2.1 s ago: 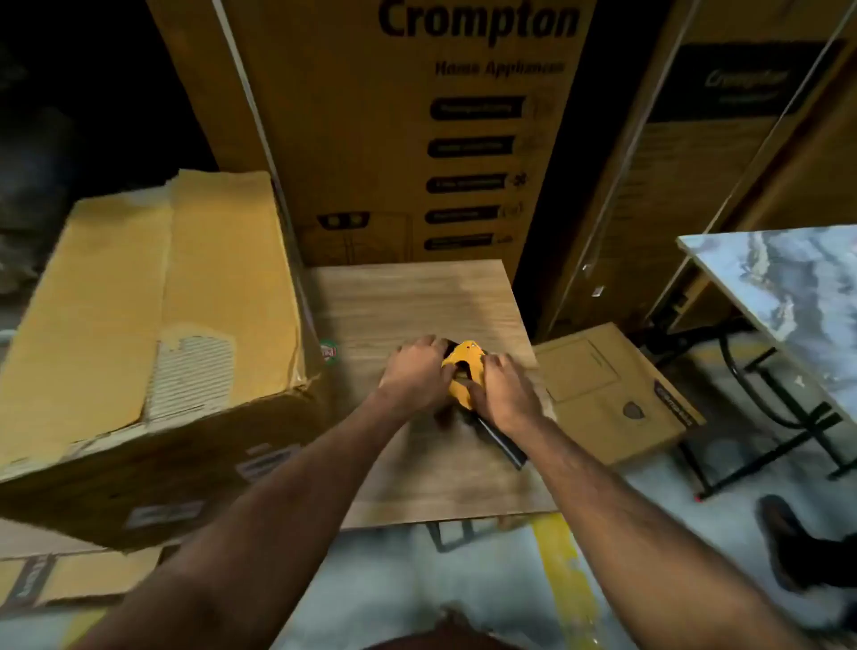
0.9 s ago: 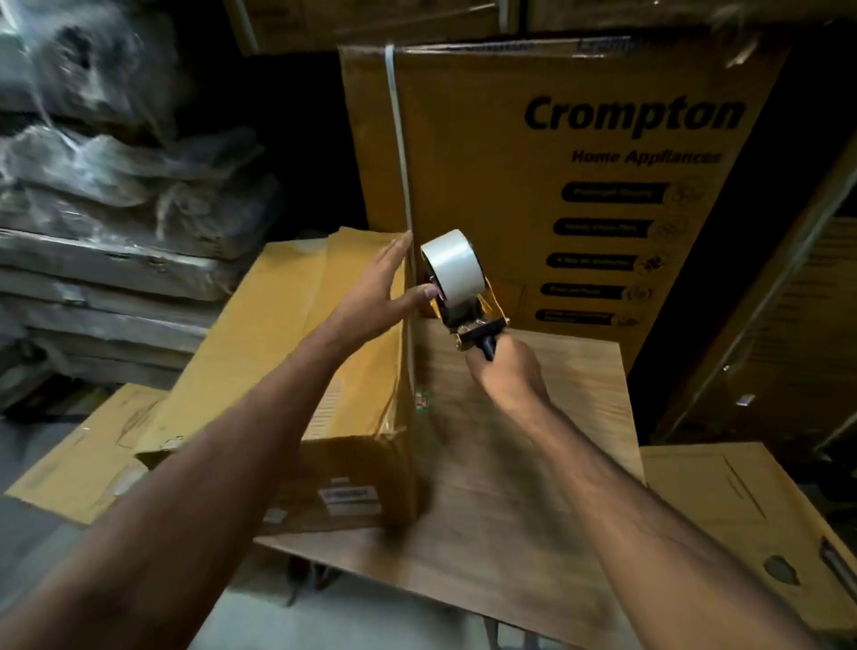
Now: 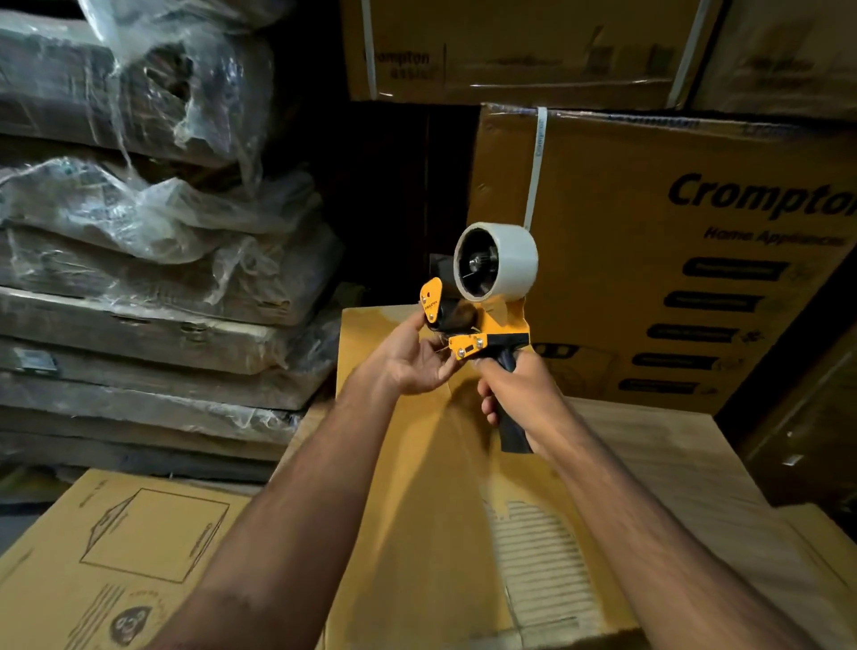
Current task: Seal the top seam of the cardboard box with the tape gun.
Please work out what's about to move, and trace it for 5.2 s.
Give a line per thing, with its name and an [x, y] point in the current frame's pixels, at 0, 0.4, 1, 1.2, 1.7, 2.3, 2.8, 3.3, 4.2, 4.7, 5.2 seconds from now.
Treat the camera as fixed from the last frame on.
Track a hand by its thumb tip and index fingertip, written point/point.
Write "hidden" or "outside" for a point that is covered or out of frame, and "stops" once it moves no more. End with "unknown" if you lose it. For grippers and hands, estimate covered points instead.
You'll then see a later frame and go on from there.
yellow and black tape gun: [487, 308] [477, 307] [474, 298] [473, 305] [470, 323] [454, 332] [457, 338] [452, 340] [478, 423] [519, 528] outside
left hand: [440, 306]/[467, 332] [422, 329]/[442, 336] [435, 331]/[440, 335] [434, 318]/[439, 323] [434, 284]/[429, 292] [426, 296]/[420, 302] [429, 295]/[421, 303] [421, 328]/[416, 300] [444, 383]/[438, 355] [452, 441]/[443, 395] [469, 501]/[449, 459]
right hand: [476, 359]/[478, 371] [468, 356]/[469, 368] [467, 341]/[468, 354] [467, 347]/[469, 362] [463, 364]/[468, 381] [450, 379]/[455, 389] [446, 377]/[452, 395] [455, 378]/[448, 400] [480, 475]/[473, 508] [521, 611]/[510, 648] outside

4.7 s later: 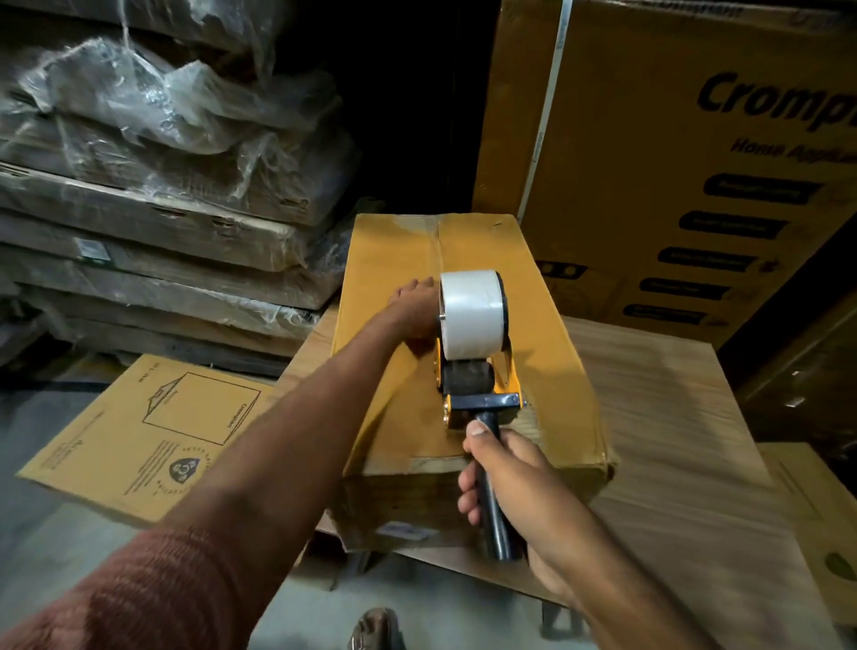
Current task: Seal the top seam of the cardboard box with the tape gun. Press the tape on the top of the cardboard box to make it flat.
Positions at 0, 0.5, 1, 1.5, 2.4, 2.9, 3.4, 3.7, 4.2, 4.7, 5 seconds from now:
yellow and black tape gun: [475, 365] [494, 447] [494, 457] [514, 458] [516, 553] [508, 561] [599, 621] [705, 621] [746, 507] [741, 499] [742, 496]
left hand: [442, 322]/[440, 286] [451, 370]/[440, 340] [439, 476]/[441, 413] [448, 460]/[447, 404] [454, 501]/[454, 405] [468, 507]/[457, 407] outside/[627, 539] outside/[754, 521] [733, 524]/[717, 485] [732, 534]/[707, 508] [747, 527]/[725, 510]
right hand: [468, 422]/[457, 446] [497, 540]/[483, 559] [483, 550]/[483, 570] [501, 556]/[504, 580] outside outside outside outside [731, 546]/[726, 560] [735, 525]/[761, 563] [777, 503]/[785, 534]

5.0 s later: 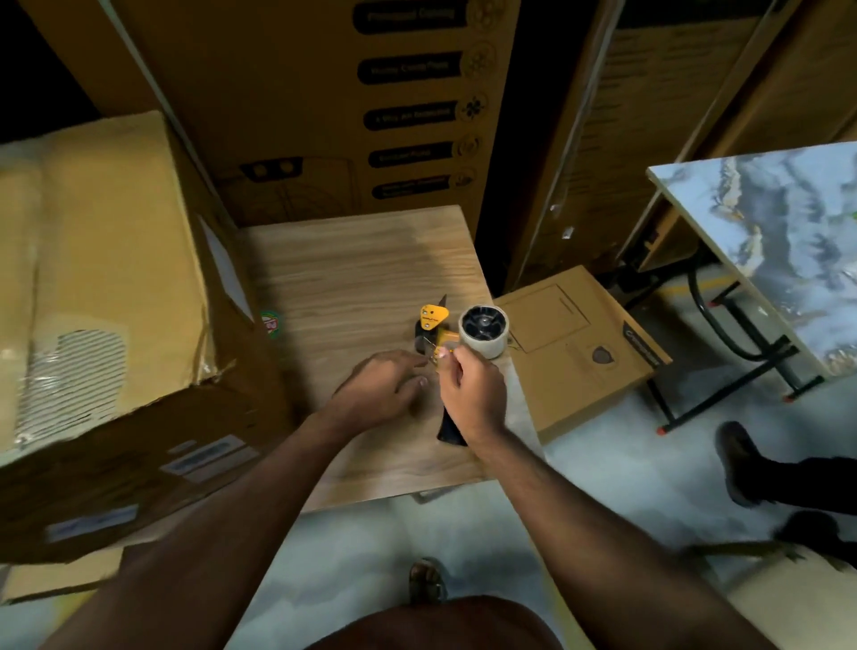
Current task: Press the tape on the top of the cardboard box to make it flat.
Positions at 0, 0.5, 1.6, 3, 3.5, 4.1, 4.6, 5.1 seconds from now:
left hand: [420, 382]/[421, 369] [70, 393]/[74, 377] [69, 469]/outside outside [10, 158]/[22, 172] [4, 142]/[12, 148] [10, 197]/[10, 170] [13, 220]/[14, 196]
right hand: [444, 349]/[453, 374] [71, 374]/[75, 380] [90, 468]/[63, 383] [11, 157]/[29, 153] [18, 146]/[44, 172] [31, 176]/[26, 157] [28, 184]/[19, 164] [28, 201]/[19, 183]

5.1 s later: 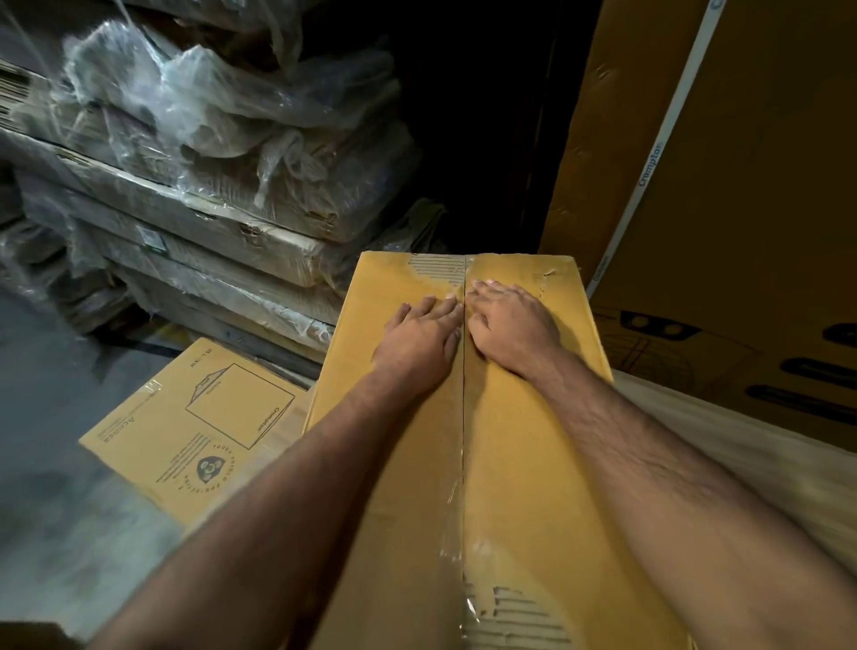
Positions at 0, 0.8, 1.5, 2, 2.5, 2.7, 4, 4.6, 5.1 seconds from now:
brown boAt cardboard box: [465, 456] [465, 456] [465, 456] [465, 456] [465, 456] [465, 456] [300, 493] [251, 444] [275, 433]
left hand: [456, 327]/[461, 298] [455, 378]/[463, 348] [446, 505]/[456, 464] [443, 640]/[459, 571] outside/[451, 649] outside outside/[533, 539] [422, 577]/[403, 442] outside
right hand: [473, 311]/[466, 286] [477, 408]/[466, 371] [487, 488]/[469, 446] [483, 633]/[463, 560] outside outside [560, 598]/[567, 566] [444, 494]/[479, 442] outside

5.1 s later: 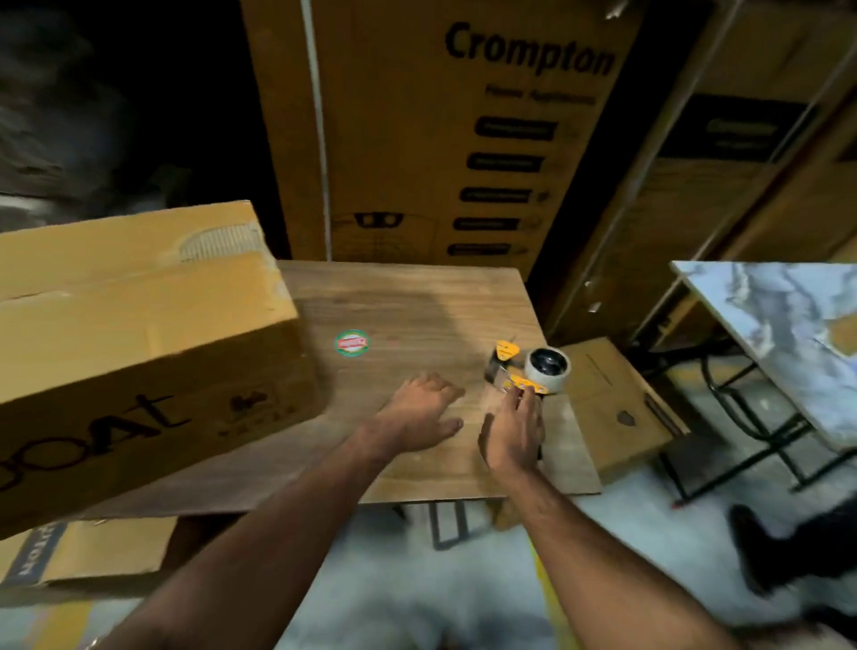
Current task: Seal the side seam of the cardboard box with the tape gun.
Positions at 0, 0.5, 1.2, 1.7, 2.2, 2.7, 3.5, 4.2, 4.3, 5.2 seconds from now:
yellow and black tape gun: [525, 374] [526, 381] [385, 244] [328, 197] [279, 163] [291, 190] [278, 202] [265, 200] [275, 201] [296, 269]
left hand: [460, 418]/[459, 386] [470, 425]/[462, 411] [308, 236]/[366, 283] [285, 202]/[287, 221] [231, 186]/[230, 183] [243, 176]/[244, 188] [251, 198]/[250, 204] [243, 206]/[248, 212] [246, 200]/[252, 213] [264, 230]/[267, 222]
right hand: [499, 421]/[511, 403] [503, 417]/[520, 416] [396, 316]/[416, 301] [324, 256]/[324, 259] [257, 213]/[263, 214] [269, 238]/[274, 246] [265, 249]/[266, 246] [247, 215]/[254, 240] [259, 217]/[262, 241] [292, 309]/[294, 330]

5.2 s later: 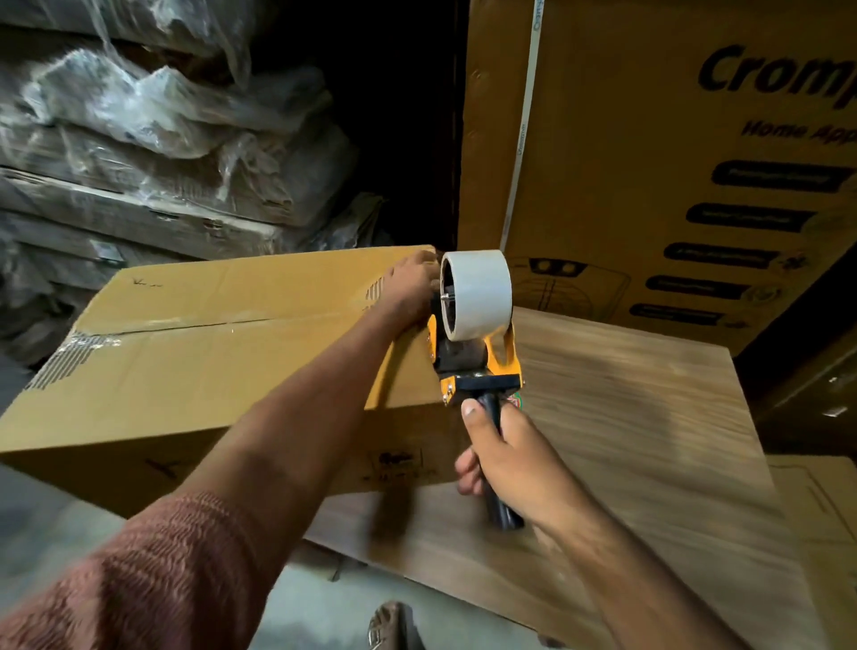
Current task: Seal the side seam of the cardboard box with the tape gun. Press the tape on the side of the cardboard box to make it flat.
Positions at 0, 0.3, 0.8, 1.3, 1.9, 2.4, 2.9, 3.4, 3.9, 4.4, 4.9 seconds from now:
yellow and black tape gun: [477, 348] [489, 348] [483, 352] [507, 441] [489, 428] [493, 449] [662, 483] [691, 501] [691, 501] [691, 501] hidden
left hand: [444, 283]/[446, 272] [430, 382]/[428, 332] [445, 406]/[432, 347] [448, 369]/[439, 321] [446, 408]/[443, 326] [454, 397]/[436, 319] [577, 526]/[578, 490] [589, 488]/[578, 480] [456, 358]/[437, 306] [472, 417]/[456, 349] [473, 342]/[454, 309]
right hand: [468, 402]/[466, 426] [485, 394]/[480, 418] [479, 410]/[474, 432] [505, 518]/[501, 539] [477, 496]/[480, 516] [473, 496]/[481, 526] [629, 558]/[643, 552] [646, 499]/[643, 503] [461, 366]/[456, 353] [479, 345]/[475, 352] [451, 259]/[467, 237]

